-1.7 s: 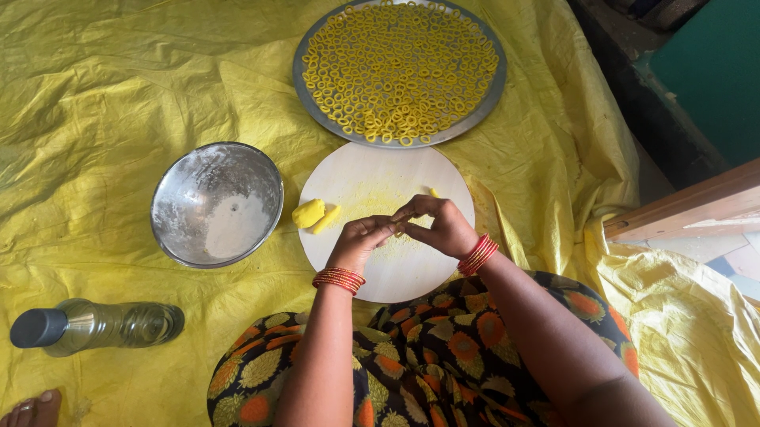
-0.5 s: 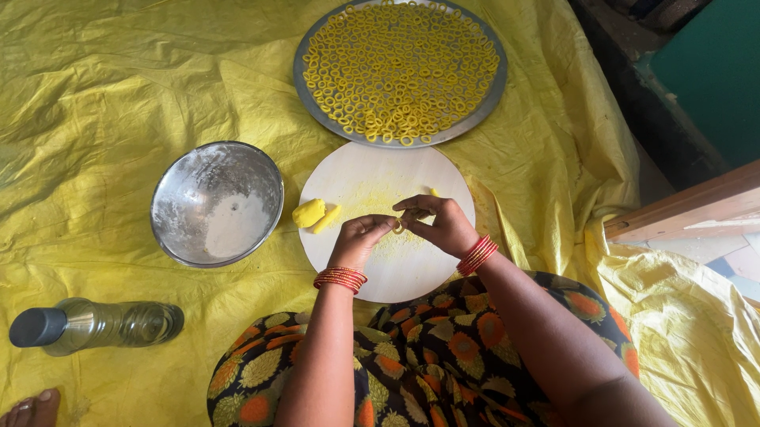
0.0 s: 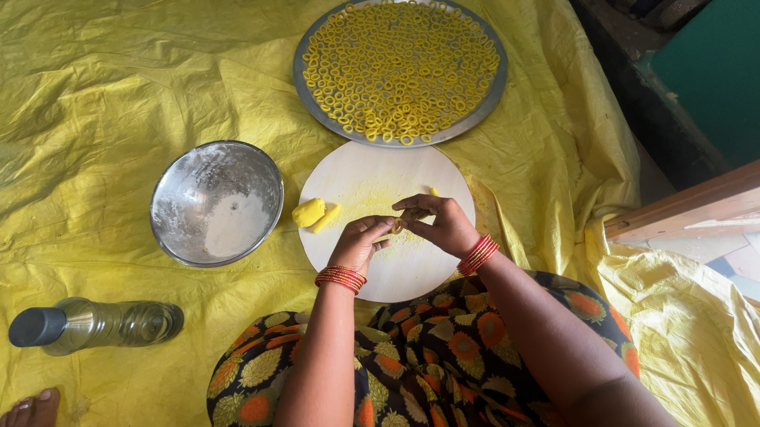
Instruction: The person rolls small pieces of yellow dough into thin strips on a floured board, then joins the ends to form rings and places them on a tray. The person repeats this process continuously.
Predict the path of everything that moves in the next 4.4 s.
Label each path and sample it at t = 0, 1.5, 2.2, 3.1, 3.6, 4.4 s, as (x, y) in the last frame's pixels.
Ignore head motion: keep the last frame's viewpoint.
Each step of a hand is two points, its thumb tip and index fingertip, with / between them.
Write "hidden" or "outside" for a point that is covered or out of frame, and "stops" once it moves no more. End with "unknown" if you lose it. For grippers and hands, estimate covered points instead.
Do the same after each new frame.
small yellow dough ring: (397, 225) (397, 224) (376, 228) hidden hidden hidden
thin yellow dough strip: (433, 192) (433, 192) (433, 192) (438, 198) (401, 244) (412, 242)
left hand: (389, 219)/(391, 225) (390, 218)/(395, 217) (365, 202)/(369, 208) (316, 244)/(307, 227) (341, 226)/(333, 212) (340, 207)/(333, 195)
right hand: (404, 225)/(396, 206) (409, 216)/(403, 203) (474, 153)/(465, 154) (438, 226)/(443, 209) (418, 263)/(408, 245) (402, 300)/(405, 250)

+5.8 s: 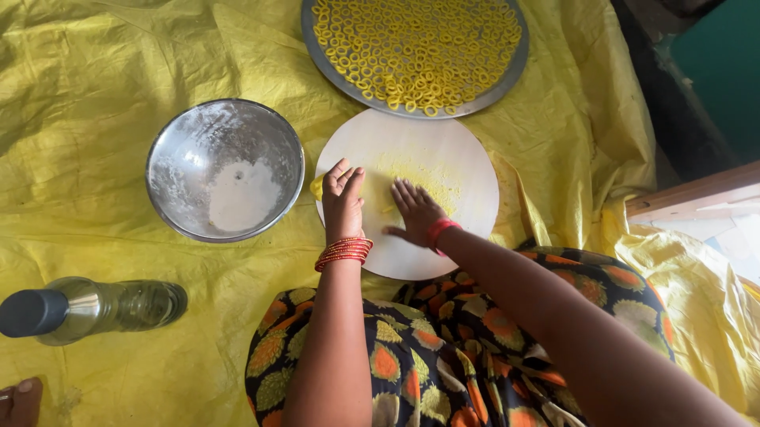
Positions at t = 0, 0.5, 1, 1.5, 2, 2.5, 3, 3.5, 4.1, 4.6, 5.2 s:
thin yellow dough strip: hidden (405, 220) (410, 223) (415, 223) (420, 222) (408, 200) (409, 219) (402, 204) (405, 223) (406, 226) (409, 230)
left hand: (358, 170)/(346, 159) (359, 171)/(345, 161) (360, 172)/(347, 163) (358, 170)/(345, 161) (361, 174)/(347, 166) (361, 173)/(347, 164) (364, 173)/(351, 163) (364, 172)/(351, 163) (367, 173)/(353, 164) (366, 173)/(353, 165) (374, 176)/(359, 166)
right hand: (382, 231)/(395, 185) (404, 268)/(408, 218) (416, 274)/(421, 227) (389, 218)/(395, 172) (426, 290)/(424, 241) (378, 247)/(388, 200) (388, 281)/(393, 231) (369, 251)/(381, 207) (386, 289)/(394, 242) (380, 231)/(398, 188) (422, 275)/(420, 238)

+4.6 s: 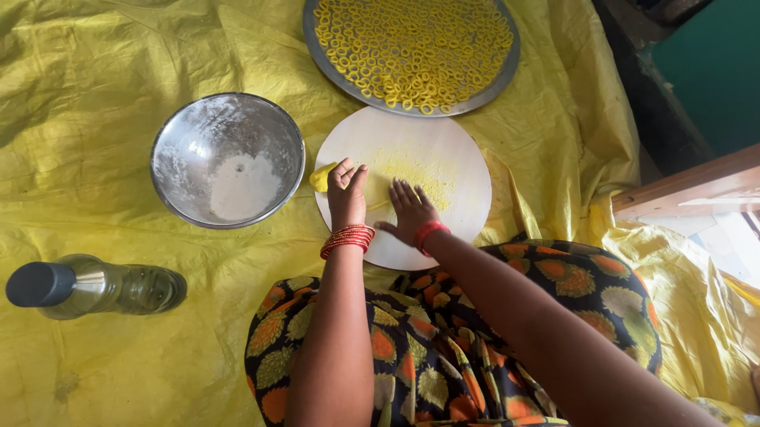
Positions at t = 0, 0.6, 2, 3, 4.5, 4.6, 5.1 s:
thin yellow dough strip: (401, 221) (403, 224) (399, 213) (412, 205) (407, 208) (405, 209) (411, 212)
left hand: (362, 167)/(349, 159) (370, 170)/(355, 161) (397, 214)/(397, 220) (378, 181)/(355, 160) (374, 191)/(352, 169) stops
right hand: (375, 225)/(393, 184) (415, 268)/(413, 232) (403, 213)/(404, 208) (424, 208)/(398, 192) (427, 216)/(414, 185) (426, 221)/(409, 189) (450, 220)/(422, 190)

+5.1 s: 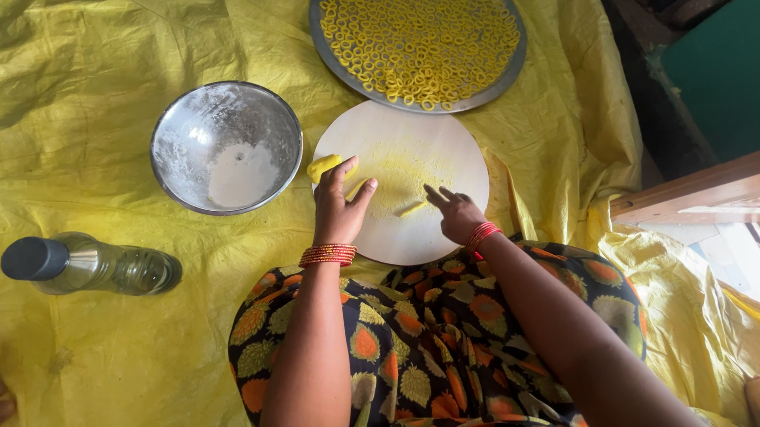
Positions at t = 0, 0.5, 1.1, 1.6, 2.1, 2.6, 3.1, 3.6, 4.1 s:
thin yellow dough strip: (412, 209) (416, 208) (415, 223) (415, 225) (414, 226) (394, 209) (411, 210) (394, 215) (398, 212)
right hand: (451, 218)/(424, 187) (444, 231)/(413, 197) (415, 267)/(422, 222) (399, 259)/(406, 211) (420, 224)/(417, 215) (407, 211)/(400, 200) (411, 215)/(411, 206) (400, 215)/(399, 209) (379, 262)/(383, 218)

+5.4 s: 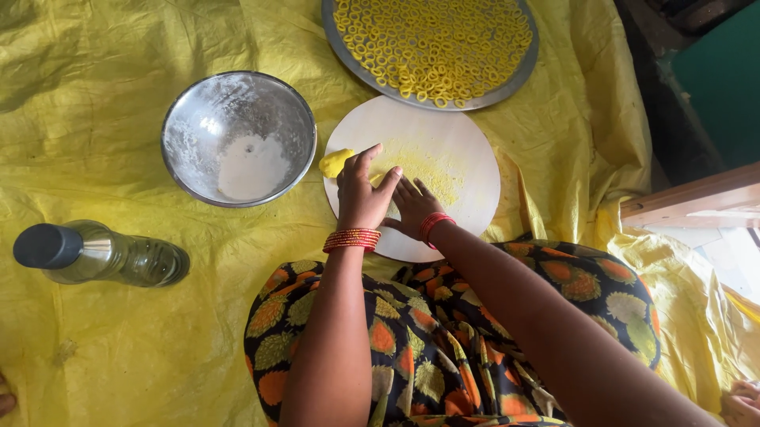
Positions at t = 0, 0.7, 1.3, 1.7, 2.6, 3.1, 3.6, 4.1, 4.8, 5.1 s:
thin yellow dough strip: hidden (397, 213) (394, 222) (397, 219) (397, 219) (402, 216) (400, 224) (398, 232) (423, 219) (427, 217)
left hand: (399, 171)/(379, 147) (400, 171)/(380, 147) (396, 171)/(376, 147) (397, 177)/(379, 155) (402, 186)/(384, 164) stops
right hand: (380, 224)/(392, 183) (394, 253)/(403, 208) (413, 260)/(402, 226) (439, 218)/(423, 179) (418, 208)/(414, 197) (425, 220)/(410, 212) (420, 222)/(402, 194) (426, 218)/(421, 212) (442, 214)/(437, 207) (455, 203)/(441, 200)

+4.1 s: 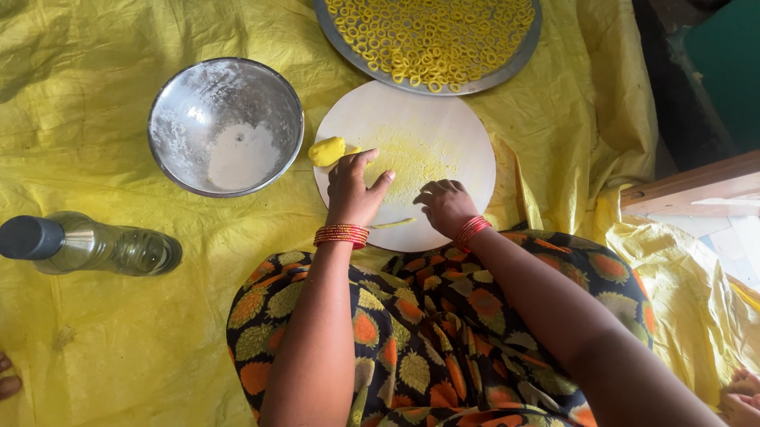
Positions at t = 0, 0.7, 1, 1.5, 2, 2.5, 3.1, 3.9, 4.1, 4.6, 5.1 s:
thin yellow dough strip: (393, 223) (420, 210) (424, 208) (424, 204) (422, 211) (421, 196) (419, 212) (415, 218) (413, 217) (413, 217) (412, 207)
right hand: (422, 210)/(417, 203) (440, 205)/(436, 198) (453, 194)/(439, 190) (399, 258)/(405, 212) (395, 267)/(403, 223) (391, 240)/(406, 195) (401, 264)/(414, 219) (418, 279)/(423, 232) (424, 273)/(427, 225) (429, 272)/(429, 225) (427, 255)/(429, 210)

